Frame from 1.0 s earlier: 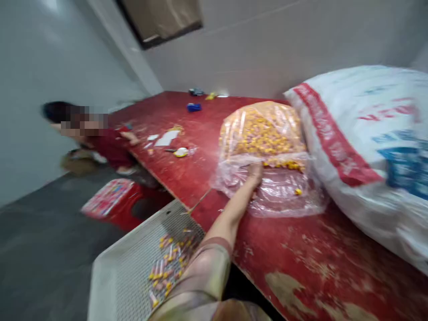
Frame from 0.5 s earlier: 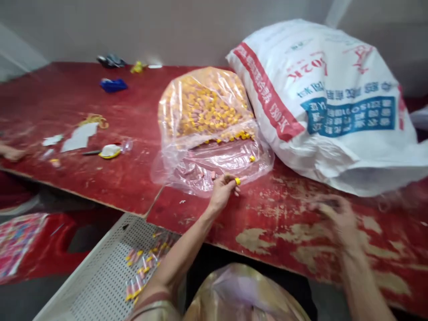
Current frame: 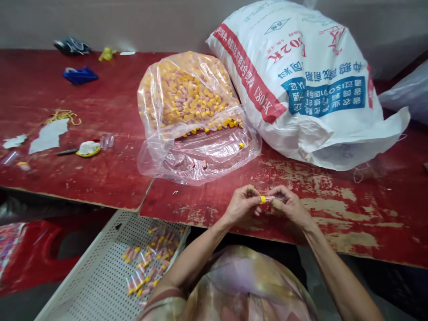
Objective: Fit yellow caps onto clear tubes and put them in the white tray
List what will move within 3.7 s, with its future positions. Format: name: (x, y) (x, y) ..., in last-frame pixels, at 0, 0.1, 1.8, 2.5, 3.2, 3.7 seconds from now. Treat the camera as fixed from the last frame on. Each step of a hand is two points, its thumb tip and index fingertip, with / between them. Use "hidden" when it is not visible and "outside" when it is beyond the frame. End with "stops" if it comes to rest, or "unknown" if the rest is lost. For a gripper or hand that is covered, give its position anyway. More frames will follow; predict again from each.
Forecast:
yellow cap with pink tip: hidden hidden hidden hidden (236, 169) (255, 203)
clear tube: hidden hidden hidden (279, 181) (264, 185) (264, 204)
left hand: (266, 198)/(259, 197) (263, 200)/(256, 199) (180, 176)/(185, 176) (203, 144)/(206, 143) (237, 168)/(236, 166) (258, 202)/(251, 203)
right hand: (269, 202)/(269, 197) (268, 204)/(266, 200) (313, 148)/(323, 154) (282, 187)/(279, 180) (267, 191)/(263, 183) (263, 207)/(258, 202)

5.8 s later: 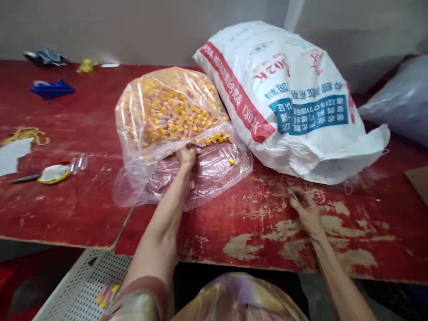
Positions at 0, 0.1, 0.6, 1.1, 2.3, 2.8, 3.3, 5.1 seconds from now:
yellow cap with pink tip: hidden hidden (250, 211) (256, 227) hidden hidden hidden hidden
clear tube: (292, 193) (284, 199) (280, 208) (266, 227) hidden hidden hidden hidden
left hand: (199, 149)/(199, 150) (209, 161)/(208, 161) (246, 209)/(242, 209) (251, 209)/(253, 213) (124, 273)/(129, 276) (181, 156)/(183, 155) (216, 178)/(213, 177) (141, 284)/(130, 302)
right hand: (293, 200)/(294, 191) (282, 203)/(281, 195) (277, 213)/(279, 196) (262, 231)/(259, 225) unknown

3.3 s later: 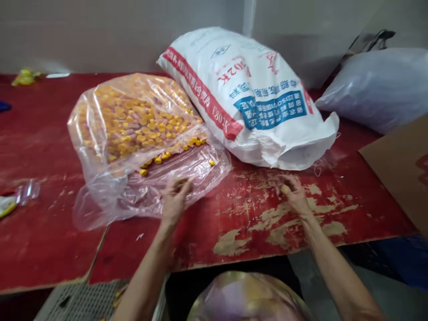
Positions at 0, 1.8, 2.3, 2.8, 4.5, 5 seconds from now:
clear tube: hidden hidden hidden (255, 191) (155, 307) hidden
left hand: (192, 181)/(190, 180) (123, 313)/outside (145, 179)/(148, 176) (174, 189)/(177, 186) (148, 292)/(156, 307) (138, 234)/(141, 244)

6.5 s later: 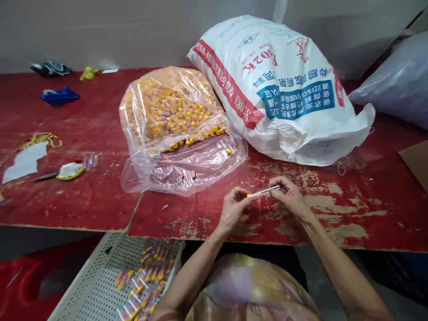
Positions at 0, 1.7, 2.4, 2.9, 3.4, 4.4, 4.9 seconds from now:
yellow cap with pink tip: hidden hidden hidden (234, 178) (243, 198) hidden hidden
clear tube: hidden hidden hidden (269, 182) (253, 199) hidden hidden
left hand: (254, 197)/(248, 196) (132, 231)/(139, 231) (181, 136)/(180, 135) (231, 179)/(229, 178) (239, 192)/(247, 201) (149, 258)/(151, 266) (174, 169)/(175, 168)

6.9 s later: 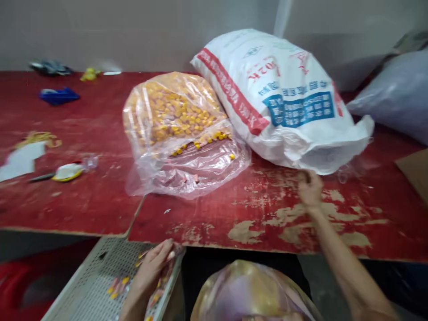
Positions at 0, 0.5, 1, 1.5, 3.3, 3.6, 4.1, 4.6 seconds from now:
yellow cap with pink tip: hidden hidden hidden hidden hidden hidden (244, 191) (242, 220)
clear tube: hidden hidden hidden hidden hidden (319, 166) (264, 194) (251, 220)
left hand: (178, 237)/(179, 249) (150, 222)/(154, 229) (204, 145)/(202, 144) (259, 193)/(260, 189) (177, 195)/(176, 205) (198, 148)/(200, 145) (242, 189)/(242, 188) (240, 202)/(242, 200)
right hand: (300, 177)/(296, 173) (295, 146)/(299, 153) (301, 181)/(307, 174) (265, 198)/(258, 191) (301, 153)/(307, 156) (310, 170)/(316, 163) (265, 198)/(259, 193) (251, 225)/(245, 222)

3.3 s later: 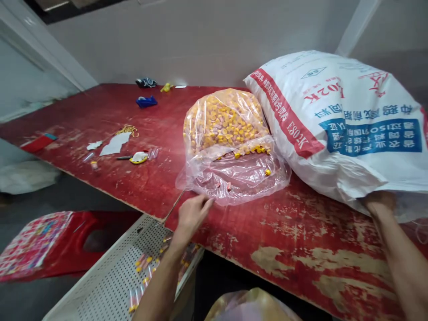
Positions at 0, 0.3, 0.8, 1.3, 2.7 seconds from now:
yellow cap with pink tip: hidden hidden (279, 213) (273, 243) hidden
clear tube: hidden (381, 207) (301, 222) (283, 247) hidden
left hand: (212, 197)/(208, 206) (235, 156)/(237, 154) (278, 210)/(276, 208) (276, 224)/(276, 221) (230, 170)/(231, 171)
right hand: (353, 184)/(361, 188) (368, 209)/(376, 201) (303, 227)/(295, 218) (283, 253)/(276, 248) (344, 185)/(346, 191)

